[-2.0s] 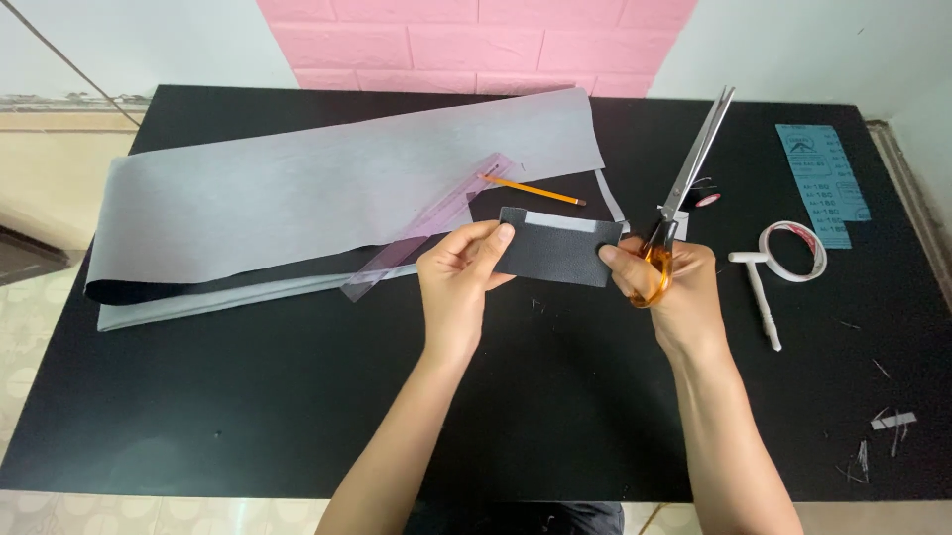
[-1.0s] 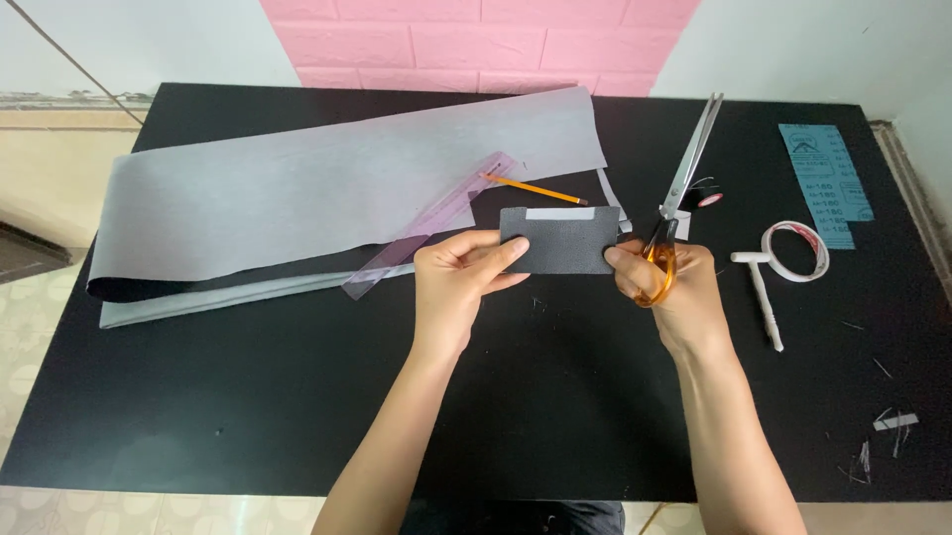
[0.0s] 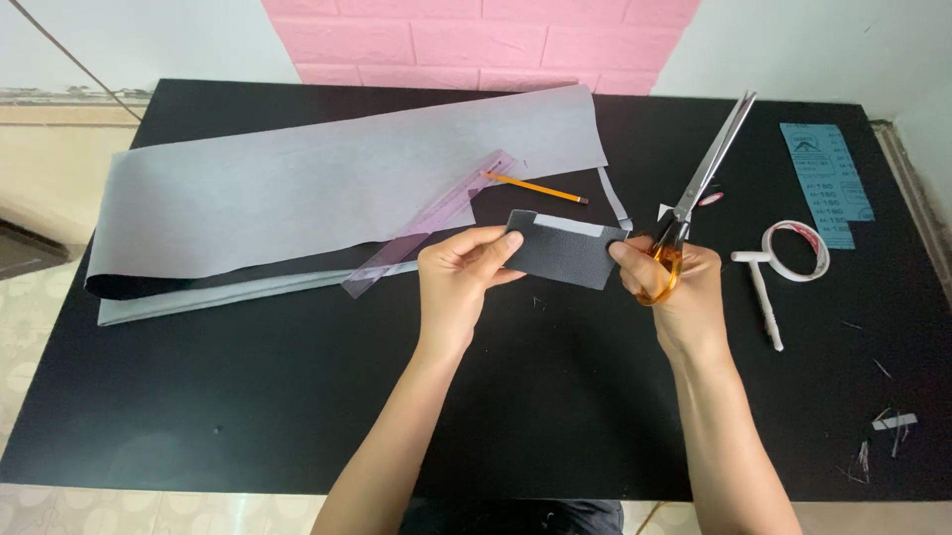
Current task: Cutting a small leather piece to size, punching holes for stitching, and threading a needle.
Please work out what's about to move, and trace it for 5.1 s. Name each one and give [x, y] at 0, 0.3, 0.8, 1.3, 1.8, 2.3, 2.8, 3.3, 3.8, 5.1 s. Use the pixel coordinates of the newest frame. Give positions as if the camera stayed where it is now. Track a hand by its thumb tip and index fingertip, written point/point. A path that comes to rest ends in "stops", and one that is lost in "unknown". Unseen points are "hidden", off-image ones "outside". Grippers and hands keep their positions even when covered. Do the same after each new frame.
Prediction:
small black leather piece with grey strip: [564, 250] [561, 246] [556, 248] [542, 293] [557, 306] [543, 298] [556, 309] stops
scissors with amber handles: [680, 218] [677, 224] [664, 241] [670, 236] [657, 240] [598, 305] [589, 301] stops
left hand: [522, 238]/[519, 224] [519, 231]/[512, 219] [514, 222]/[509, 207] [560, 265]/[555, 250] [580, 286]/[577, 277] [569, 266]/[558, 274] stops
right hand: [609, 246]/[624, 263] [606, 250]/[617, 262] [595, 259]/[610, 274] [591, 269]/[602, 277] [584, 275]/[592, 286] [570, 337]/[593, 353] [556, 339]/[579, 360] [556, 334]/[568, 347] [554, 334]/[567, 349] [550, 335]/[568, 358]

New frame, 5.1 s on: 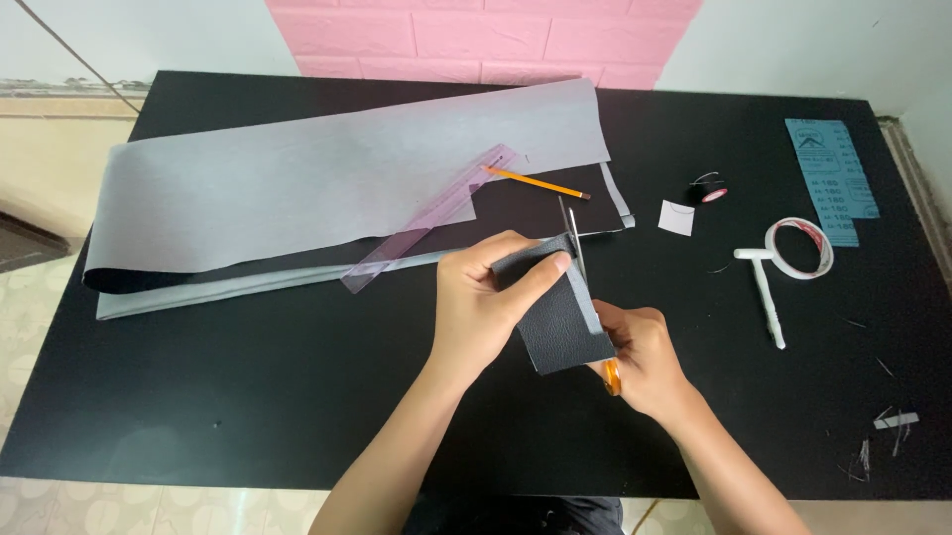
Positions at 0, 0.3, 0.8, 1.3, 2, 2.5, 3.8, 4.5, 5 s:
small black leather piece with grey strip: [556, 308] [556, 306] [552, 304] [551, 303] [551, 304] [543, 280] [444, 237] [422, 249] [425, 252]
scissors with amber handles: [588, 296] [587, 294] [585, 293] [588, 290] [585, 295] [591, 273] [614, 240] stops
left hand: [570, 260]/[562, 265] [570, 260]/[562, 261] [567, 259]/[559, 261] [566, 257]/[558, 259] [565, 259]/[557, 260] [549, 240]/[544, 240] [409, 219]/[415, 217] [386, 237]/[392, 232] [387, 248]/[393, 238]
right hand: [549, 333]/[567, 355] [553, 330]/[574, 356] [552, 329]/[564, 347] [557, 325]/[572, 348] [547, 332]/[565, 351] [577, 312]/[579, 323] [465, 343]/[468, 287] [616, 347]/[651, 309] [573, 389]/[594, 331]

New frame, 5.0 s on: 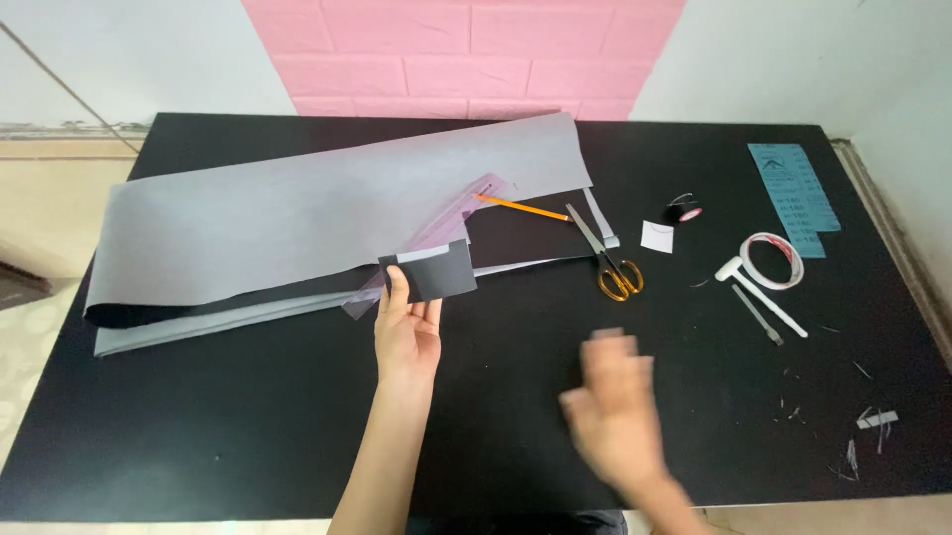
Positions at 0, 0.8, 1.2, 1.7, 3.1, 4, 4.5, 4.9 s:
small black leather piece with grey strip: [428, 273] [463, 279] [451, 298] [451, 347] [470, 313] [475, 315] [479, 309] [479, 309]
spool of black thread: [684, 211] [684, 211] [684, 211] [684, 211] [689, 207] [684, 194] [578, 261] [530, 300]
left hand: [394, 270]/[397, 261] [429, 274]/[428, 267] [423, 283]/[422, 274] [444, 330]/[439, 329] [456, 318]/[450, 305] [450, 320]/[433, 294] [449, 317]/[434, 289] [520, 325]/[511, 314]
right hand: [573, 402]/[590, 345] [704, 397]/[737, 359] [630, 324]/[630, 314] [482, 323]/[489, 336] [678, 214]/[687, 189] [674, 201]/[680, 176] [572, 274]/[575, 243] [527, 318]/[537, 282]

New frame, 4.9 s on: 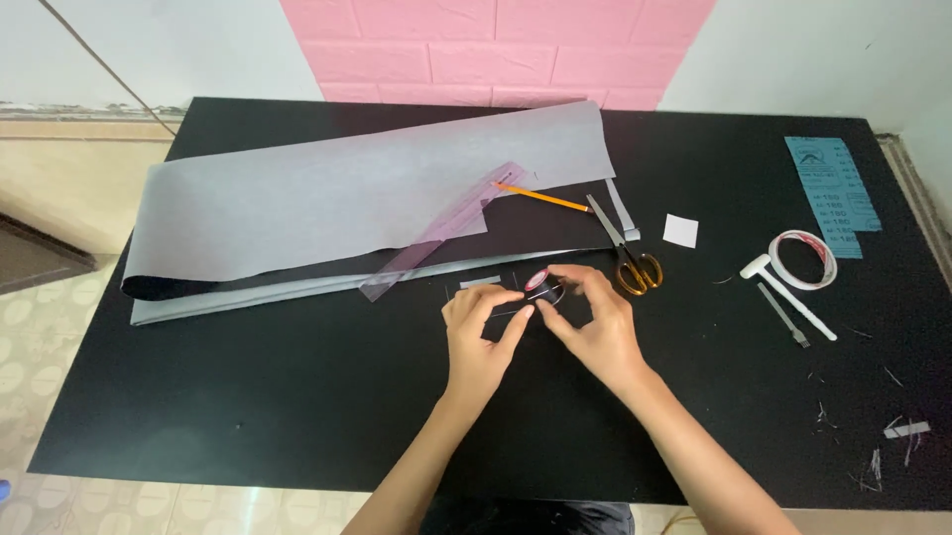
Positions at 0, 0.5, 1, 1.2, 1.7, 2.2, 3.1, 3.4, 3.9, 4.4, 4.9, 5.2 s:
spool of black thread: [543, 287] [562, 271] [641, 238] [664, 236] [641, 252] [623, 260] [620, 263] [607, 265] [600, 268] [578, 286] [559, 280] [559, 278]
left hand: [533, 312]/[524, 300] [542, 317]/[551, 317] [492, 308]/[506, 308] [495, 309]/[500, 301] [472, 296]/[470, 286] [470, 297]/[470, 298] [491, 305]/[491, 303] [497, 306]/[497, 307] [501, 308]/[501, 307] [577, 313]/[578, 307] [567, 303]/[567, 299] [570, 306]/[565, 298]
right hand: [540, 305]/[551, 270] [557, 285]/[571, 251] [630, 251]/[652, 216] [654, 250]/[678, 215] [635, 264]/[662, 228] [617, 272]/[637, 238] [612, 277]/[632, 249] [597, 276]/[614, 252] [597, 282]/[609, 259] [575, 303]/[588, 292] [570, 298]/[571, 298] [573, 298]/[577, 297]

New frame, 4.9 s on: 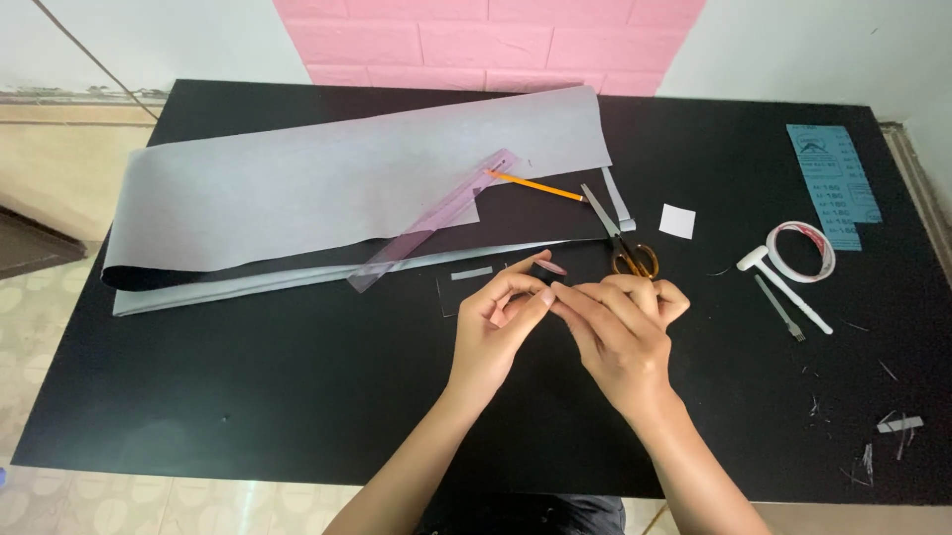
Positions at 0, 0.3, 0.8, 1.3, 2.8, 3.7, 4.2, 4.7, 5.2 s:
spool of black thread: [546, 275] [545, 273] [549, 274] [541, 285] [541, 329] [543, 351] [548, 331] [530, 305] [521, 296]
left hand: [555, 298]/[556, 293] [558, 302]/[553, 293] [567, 293]/[552, 261] [559, 295]/[560, 260] [592, 334]/[571, 305] [588, 344]/[577, 319] [579, 321]/[560, 291] [560, 327]/[539, 263] [541, 317]/[541, 275]
right hand: [560, 292]/[560, 293] [562, 292]/[565, 292] [624, 281]/[621, 273] [612, 281]/[597, 272] [571, 333]/[578, 323] [582, 356]/[585, 341] [604, 317]/[600, 318] [777, 249]/[762, 242] [909, 221]/[886, 222]

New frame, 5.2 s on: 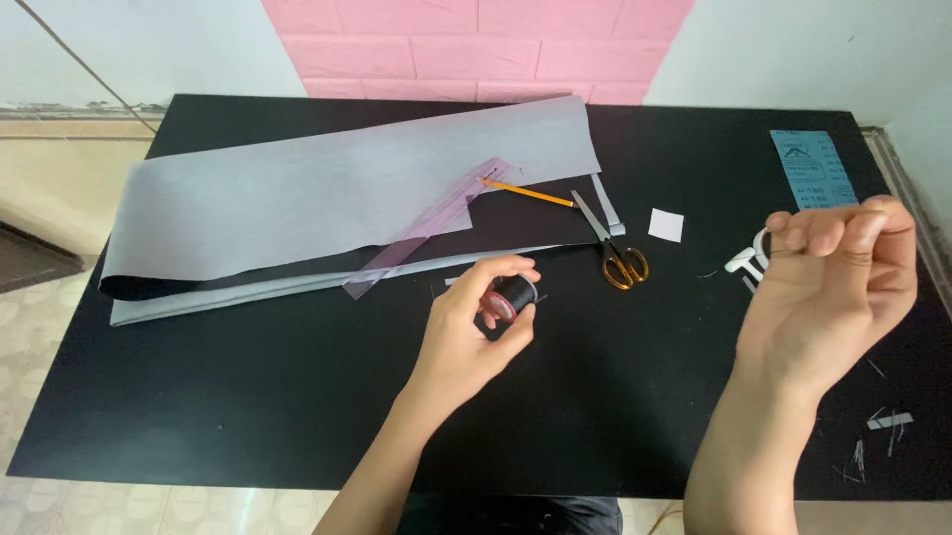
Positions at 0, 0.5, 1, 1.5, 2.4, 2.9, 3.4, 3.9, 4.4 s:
spool of black thread: [512, 296] [519, 283] [548, 308] [552, 320] [537, 279] [534, 295] [492, 255] [505, 305] [414, 238]
sewing needle: hidden hidden [560, 302] [564, 308] [651, 235] [724, 208] [750, 212] [819, 200] [804, 210]
left hand: [532, 316]/[531, 275] [538, 294]/[535, 256] [557, 316]/[560, 292] [555, 320]/[559, 306] [531, 293]/[532, 257] [534, 319]/[534, 276] [494, 278]/[478, 247] [495, 323]/[507, 288] [425, 257]/[399, 238]
right hand: [877, 216]/[857, 217] [759, 234]/[754, 234] [587, 303]/[565, 307] [589, 303]/[580, 317] [634, 253]/[634, 252] [693, 227]/[692, 240] [720, 229]/[722, 235] [758, 226]/[795, 233] [746, 237]/[777, 247]

